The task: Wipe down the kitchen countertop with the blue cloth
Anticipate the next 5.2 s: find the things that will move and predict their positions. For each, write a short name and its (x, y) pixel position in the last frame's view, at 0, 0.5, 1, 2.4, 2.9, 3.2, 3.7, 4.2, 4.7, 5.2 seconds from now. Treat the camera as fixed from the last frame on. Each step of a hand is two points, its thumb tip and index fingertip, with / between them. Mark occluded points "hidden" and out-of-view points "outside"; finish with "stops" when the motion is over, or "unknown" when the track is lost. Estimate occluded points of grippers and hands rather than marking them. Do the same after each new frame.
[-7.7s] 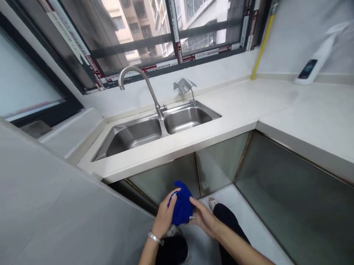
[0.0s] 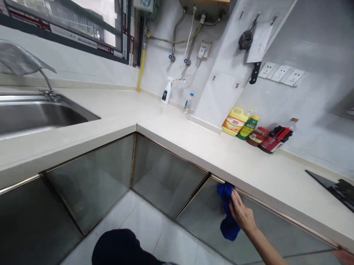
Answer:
blue cloth: (228, 211) (191, 190) (145, 188) (49, 221) (115, 166) (136, 161) (111, 180) (47, 224) (50, 228) outside
right hand: (232, 203)/(230, 189) (196, 181)/(193, 171) (149, 167)/(148, 166) (54, 194)/(52, 175) (114, 160)/(109, 155) (133, 148)/(132, 140) (111, 159)/(112, 149) (59, 188)/(56, 175) (47, 200)/(55, 189) outside

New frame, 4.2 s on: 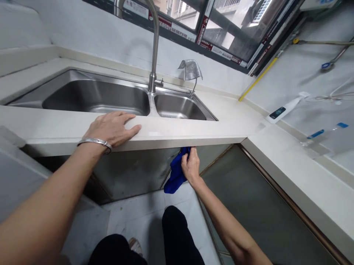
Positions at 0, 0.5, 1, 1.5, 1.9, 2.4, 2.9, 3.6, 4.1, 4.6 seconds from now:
blue cloth: (176, 172) (176, 176) (153, 183) (127, 197) (114, 198) (162, 180) (190, 141) (174, 141) (217, 137) (185, 143)
left hand: (141, 125)/(134, 116) (140, 125)/(135, 117) (140, 126)/(136, 118) (139, 126)/(136, 119) (136, 125)/(134, 119) (135, 124)/(133, 118) (134, 123)/(132, 118) (136, 125)/(129, 116) stops
right hand: (187, 154)/(188, 145) (181, 158)/(183, 153) (159, 164)/(158, 156) (120, 169)/(118, 158) (96, 174)/(87, 171) (159, 165)/(148, 156) (206, 106)/(194, 94) (172, 127)/(172, 116) (221, 125)/(222, 120) (173, 124)/(177, 116)

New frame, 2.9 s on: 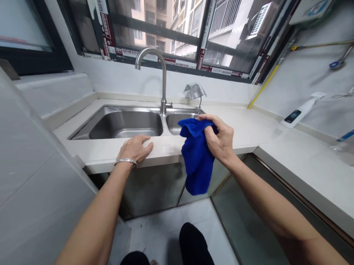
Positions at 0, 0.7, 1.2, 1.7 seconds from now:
blue cloth: (197, 155) (185, 155) (228, 147) (196, 156)
right hand: (208, 125)/(197, 116) (183, 142)/(182, 132) (230, 136)/(231, 130) (184, 140)/(187, 132)

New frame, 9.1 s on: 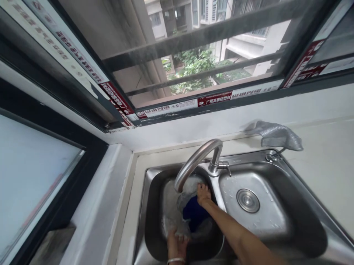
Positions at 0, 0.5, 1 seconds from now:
blue cloth: (195, 211) (181, 218) (199, 220)
right hand: (197, 200)/(196, 190) (174, 231)/(178, 238) (221, 182)/(221, 185)

